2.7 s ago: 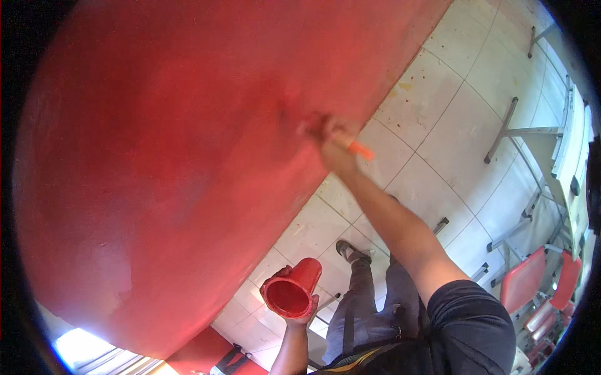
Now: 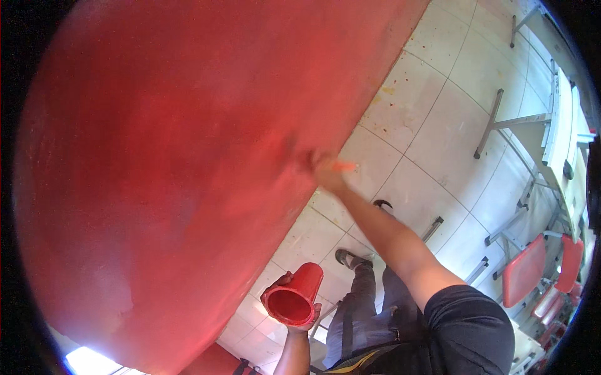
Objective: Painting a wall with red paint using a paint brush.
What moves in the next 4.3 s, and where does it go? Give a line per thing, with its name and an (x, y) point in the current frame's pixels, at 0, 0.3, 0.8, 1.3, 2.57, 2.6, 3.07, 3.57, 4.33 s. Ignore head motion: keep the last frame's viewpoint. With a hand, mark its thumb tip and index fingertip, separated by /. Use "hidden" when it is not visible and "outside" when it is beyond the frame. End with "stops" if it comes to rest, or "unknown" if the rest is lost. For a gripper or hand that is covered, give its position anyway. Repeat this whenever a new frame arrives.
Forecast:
orange-handled paint brush: (321, 162) (334, 251) (332, 310) outside (276, 362) (279, 354) (326, 188) (338, 128) (300, 182)
red plastic paint cup: (294, 297) (285, 314) (271, 347) (261, 374) (260, 366) (261, 363) (278, 301) (291, 292) (302, 287)
left hand: (327, 308)/(272, 284) (314, 324)/(265, 301) (297, 355)/(264, 335) outside/(252, 367) (279, 370)/(249, 357) (280, 368)/(250, 354) (304, 308)/(261, 290) (318, 302)/(277, 277) (329, 304)/(285, 272)
right hand: (309, 159)/(313, 154) (326, 252)/(326, 254) (335, 314)/(343, 304) outside (273, 365)/(275, 355) (279, 358)/(282, 347) (320, 198)/(328, 189) (330, 134)/(327, 134) (299, 177)/(293, 178)

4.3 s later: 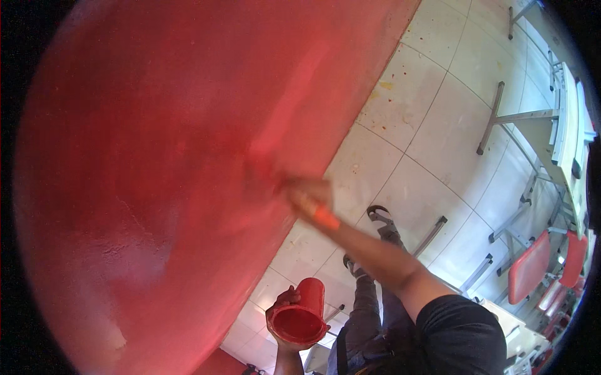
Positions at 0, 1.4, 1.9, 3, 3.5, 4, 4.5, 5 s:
orange-handled paint brush: (293, 193) (289, 215) (339, 121) (293, 186) (254, 258) (270, 215) (296, 145) (312, 133)
red plastic paint cup: (301, 315) (305, 332) (302, 336) (293, 353) (287, 350) (284, 349) (289, 350) (291, 351)
left hand: (333, 330)/(280, 300) (337, 346)/(285, 321) (332, 347)/(284, 326) (321, 364)/(279, 345) (316, 362)/(274, 342) (312, 360)/(270, 340) (317, 362)/(276, 341) (319, 363)/(278, 342)
right hand: (291, 187)/(284, 188) (285, 208)/(285, 206) (329, 129)/(333, 134) (285, 186)/(283, 194) (252, 247)/(261, 252) (264, 211)/(269, 222) (280, 152)/(281, 143) (283, 138)/(292, 145)

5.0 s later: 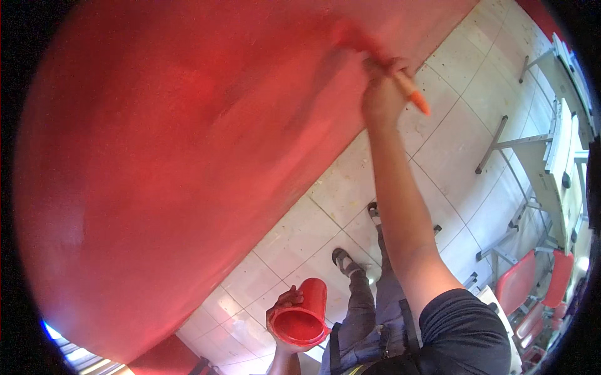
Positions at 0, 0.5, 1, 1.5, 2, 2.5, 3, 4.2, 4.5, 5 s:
orange-handled paint brush: (390, 67) (299, 145) (306, 153) (392, 71) (324, 120) (269, 215) (284, 199) (341, 122) (273, 213) (291, 198)
red plastic paint cup: (302, 316) (306, 310) (307, 311) (304, 316) (297, 323) (292, 324) (295, 324) (300, 322) (300, 317) (305, 308)
left hand: (333, 335)/(289, 302) (335, 330)/(290, 297) (337, 330)/(290, 297) (334, 336)/(287, 302) (329, 341)/(281, 311) (322, 340)/(278, 314) (325, 339)/(278, 312) (330, 337)/(284, 309) (333, 333)/(286, 305) (336, 328)/(289, 296)
right hand: (364, 67)/(371, 72) (271, 148)/(300, 154) (287, 142)/(299, 152) (368, 61)/(389, 62) (300, 121)/(323, 134) (261, 205)/(278, 214) (272, 190)/(281, 198) (327, 121)/(329, 132) (275, 205)/(277, 208) (289, 192)/(289, 194)

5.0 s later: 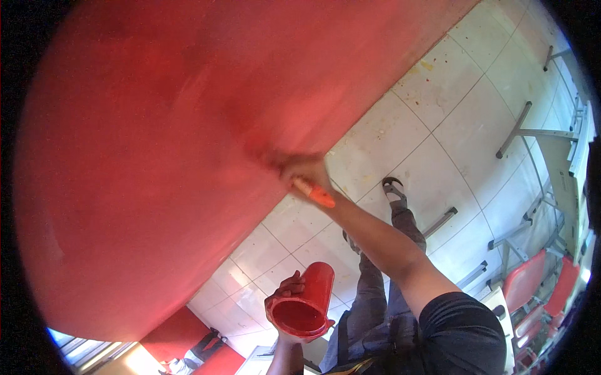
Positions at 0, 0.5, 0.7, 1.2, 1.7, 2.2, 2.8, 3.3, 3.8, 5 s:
orange-handled paint brush: (291, 177) (372, 86) (300, 169) (476, 27) (321, 153) (393, 82) (423, 89) (327, 140) (287, 222) (449, 303)
red plastic paint cup: (303, 304) (305, 304) (305, 304) (305, 302) (311, 299) (298, 304) (297, 301) (299, 300) (280, 323) outside
left hand: (336, 326)/(285, 290) (336, 328)/(287, 291) (338, 324)/(287, 290) (337, 325)/(287, 288) (340, 324)/(295, 286) (331, 323)/(289, 287) (325, 323)/(283, 288) (322, 326)/(282, 289) (323, 343)/(272, 306) outside/(207, 370)
right hand: (289, 170)/(289, 173) (364, 84)/(365, 93) (299, 163)/(304, 169) (463, 8)/(469, 13) (310, 150)/(317, 160) (384, 79)/(392, 86) (422, 86)/(413, 81) (314, 137)/(313, 140) (305, 208)/(307, 203) (465, 305)/(463, 290)

